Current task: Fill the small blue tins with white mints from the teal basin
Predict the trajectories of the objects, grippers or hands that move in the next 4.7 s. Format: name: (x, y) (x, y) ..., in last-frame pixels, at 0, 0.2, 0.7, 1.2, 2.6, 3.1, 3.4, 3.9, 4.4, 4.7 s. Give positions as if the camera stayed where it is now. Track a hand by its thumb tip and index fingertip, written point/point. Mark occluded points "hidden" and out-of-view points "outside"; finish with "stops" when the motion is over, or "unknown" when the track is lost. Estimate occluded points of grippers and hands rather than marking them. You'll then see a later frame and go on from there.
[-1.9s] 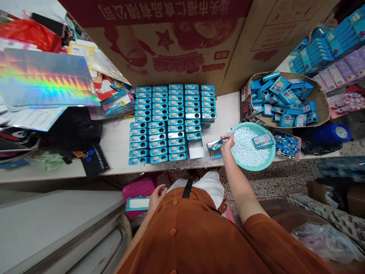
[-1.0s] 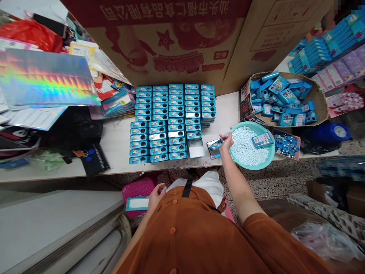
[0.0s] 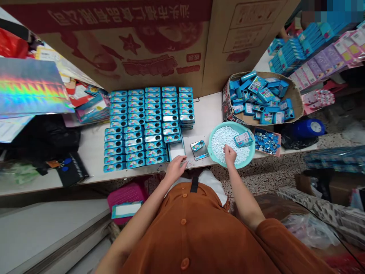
small blue tin: (198, 146) (199, 146) (199, 145) (200, 145) (214, 146) (216, 145) (203, 147) (200, 144) stops
left hand: (186, 162)/(187, 158) (196, 152)/(196, 148) (196, 151)/(198, 149) (201, 145)/(199, 140) (215, 148)/(216, 142) (218, 150)/(216, 143) (208, 150)/(201, 146) (202, 148)/(197, 144) (203, 160)/(193, 152) (203, 167)/(199, 163)
right hand: (227, 145)/(223, 150) (226, 149)/(226, 148) (237, 151)/(235, 152) (237, 152)/(234, 153) (238, 155)/(236, 156) (237, 154)/(235, 156) (237, 155)/(235, 156) (236, 157)/(234, 158) (247, 149)/(245, 147) (246, 148)/(245, 145)

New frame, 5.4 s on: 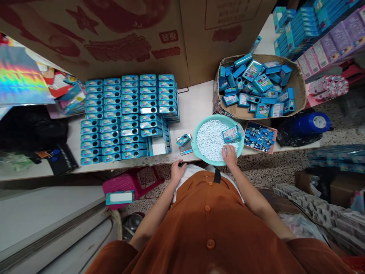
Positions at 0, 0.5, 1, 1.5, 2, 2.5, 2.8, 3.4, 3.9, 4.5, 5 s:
small blue tin: (184, 140) (184, 140) (184, 140) (183, 141) (187, 139) (185, 142) (162, 149) (152, 137) (150, 136) (153, 139) (153, 139)
left hand: (185, 164)/(183, 161) (185, 164)/(184, 161) (181, 163)/(180, 160) (181, 151)/(180, 145) (184, 145)/(183, 137) (180, 148)/(182, 142) (155, 156)/(158, 147) (151, 144)/(153, 134) (165, 148)/(162, 133) (239, 143)/(237, 130) (229, 138)/(229, 129)
right hand: (223, 149)/(222, 146) (218, 151)/(217, 148) (213, 149)/(213, 149) (200, 142)/(200, 140) (187, 140)/(188, 138) (200, 153)/(200, 152) (201, 154)/(200, 153) (202, 160)/(200, 158) (209, 161)/(207, 160) (232, 158)/(228, 157) (234, 149)/(231, 147)

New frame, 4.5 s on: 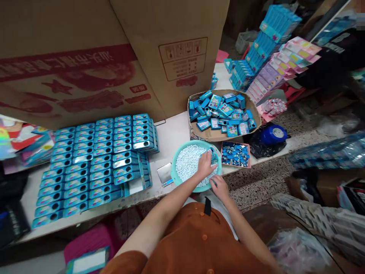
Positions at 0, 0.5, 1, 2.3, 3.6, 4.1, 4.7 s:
small blue tin: (213, 157) (205, 155) (183, 179) (194, 172) stops
handful of white mints: hidden hidden hidden (200, 160) (197, 162) (194, 166) hidden
left hand: (216, 165)/(212, 153) (206, 161)/(204, 153) (187, 181)/(180, 176) (191, 180)/(191, 169) (193, 176)/(191, 167) (193, 177)/(190, 169) (194, 176)/(189, 170)
right hand: (211, 181)/(209, 181) (213, 171)/(211, 170) (198, 159)/(200, 155) (200, 150)/(199, 155) (198, 152)/(194, 160) (196, 154)/(193, 162) (204, 150)/(199, 157)

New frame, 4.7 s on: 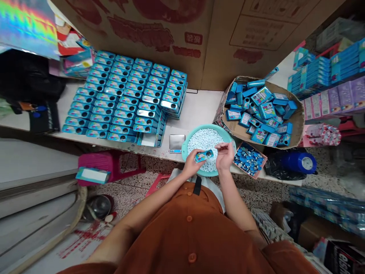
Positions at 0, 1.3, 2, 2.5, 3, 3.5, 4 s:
small blue tin: (204, 155) (193, 157) (203, 159) (205, 158) stops
left hand: (205, 160)/(203, 153) (195, 161)/(193, 153) (203, 163)/(208, 155) (207, 162)/(208, 153) (209, 160)/(210, 151) (210, 161)/(213, 153) (207, 160)/(210, 152)
right hand: (231, 143)/(221, 147) (218, 143)/(216, 146) (224, 143)/(216, 148) (224, 142)/(217, 148) (225, 141)/(216, 147) (228, 144)/(219, 149) (226, 144)/(221, 154)

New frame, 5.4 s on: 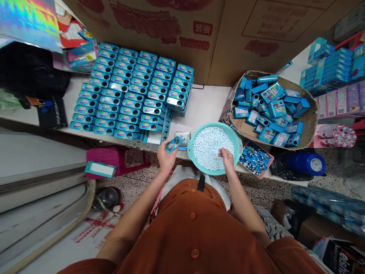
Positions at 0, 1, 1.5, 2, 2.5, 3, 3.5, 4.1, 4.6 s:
small blue tin: (175, 143) (182, 137) stops
handful of white mints: hidden hidden hidden hidden hidden (216, 150) (195, 132) (185, 130) hidden
left hand: (178, 147)/(172, 141) (176, 164)/(170, 153) (176, 170)/(174, 163) (175, 167)/(174, 162) (175, 165)/(174, 161) (177, 153)/(175, 147) (170, 160)/(170, 157) (163, 161)/(163, 158) (163, 160)/(162, 158)
right hand: (224, 148)/(219, 151) (220, 157)/(217, 159) (217, 155)/(215, 159) (205, 154)/(211, 147) (208, 153)/(212, 160) (219, 141)/(218, 144) (199, 123)/(197, 128) (190, 121)/(186, 128) (189, 121)/(183, 129)

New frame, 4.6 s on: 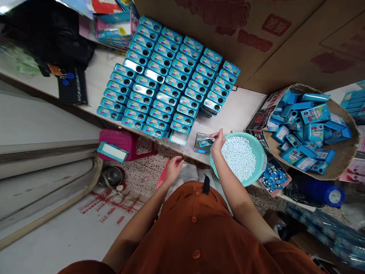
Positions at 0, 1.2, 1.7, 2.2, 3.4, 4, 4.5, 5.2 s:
left hand: (182, 161)/(181, 158) (190, 166)/(189, 164) (191, 167)/(190, 165) (190, 168)/(188, 165) (184, 167)/(183, 165) stops
right hand: (222, 129)/(214, 137) (245, 163)/(237, 167) (235, 158)/(237, 153) (227, 155)/(227, 155) (228, 127)/(219, 135) (222, 129)/(214, 136) (222, 129)/(214, 137) (231, 134)/(222, 139)

